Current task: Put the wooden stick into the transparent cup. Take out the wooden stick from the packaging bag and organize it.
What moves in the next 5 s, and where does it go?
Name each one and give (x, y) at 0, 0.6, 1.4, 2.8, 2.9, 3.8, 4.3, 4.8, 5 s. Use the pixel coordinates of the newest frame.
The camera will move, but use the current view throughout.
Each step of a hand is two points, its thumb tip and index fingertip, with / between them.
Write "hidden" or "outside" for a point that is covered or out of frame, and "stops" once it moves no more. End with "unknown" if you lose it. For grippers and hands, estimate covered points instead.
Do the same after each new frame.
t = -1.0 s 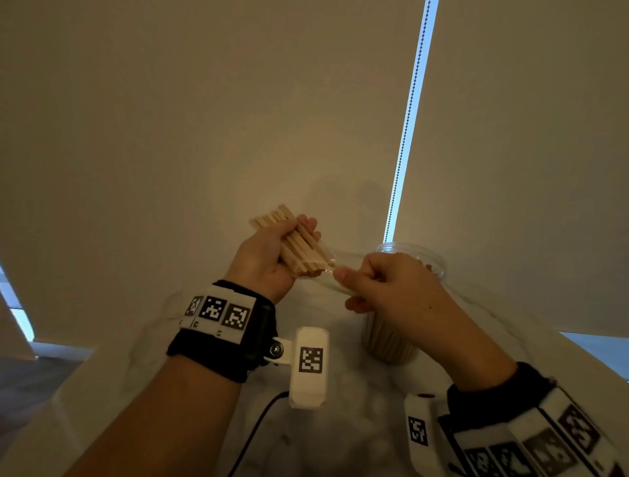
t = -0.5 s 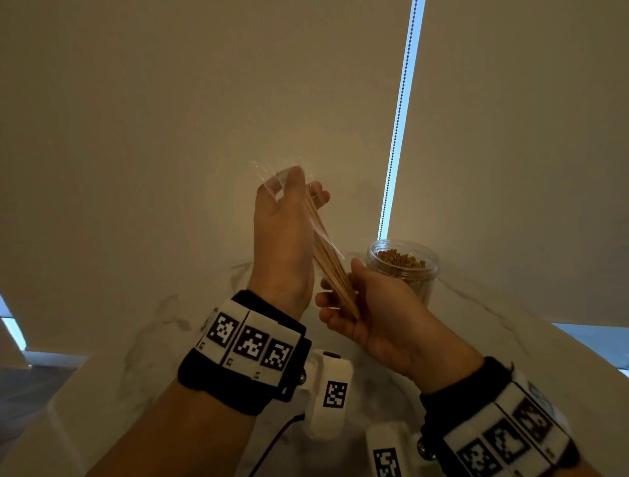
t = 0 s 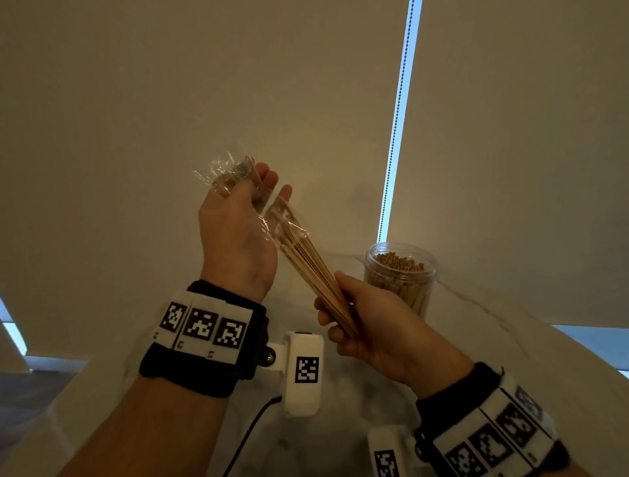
bundle of wooden sticks: (313, 266) (333, 256) (367, 279) (449, 252) (441, 253) (394, 255) (399, 256) (393, 263) (399, 264)
clear plastic packaging bag: (252, 195) (245, 242) (322, 304) stops
left hand: (260, 173)/(259, 162) (257, 223)/(259, 214) (386, 237)/(386, 276) (458, 284)/(373, 215) (450, 286)/(371, 217) (444, 283)/(383, 218) (437, 285)/(393, 247) (436, 288)/(396, 249) (437, 286)/(390, 244)
right hand: (338, 274)/(311, 307) (363, 240)/(374, 295) (397, 245)/(399, 286) (471, 220)/(481, 246) (461, 220)/(473, 246) (384, 239)/(382, 233) (406, 242)/(408, 236) (392, 257)/(391, 263) (406, 248)/(406, 243)

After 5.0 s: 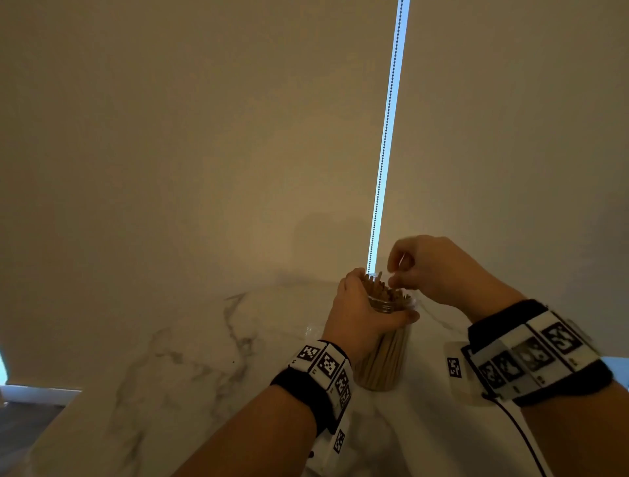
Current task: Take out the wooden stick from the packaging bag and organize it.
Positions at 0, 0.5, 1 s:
right hand: (389, 280)/(389, 275) (367, 279)/(382, 287) (369, 272)/(381, 274)

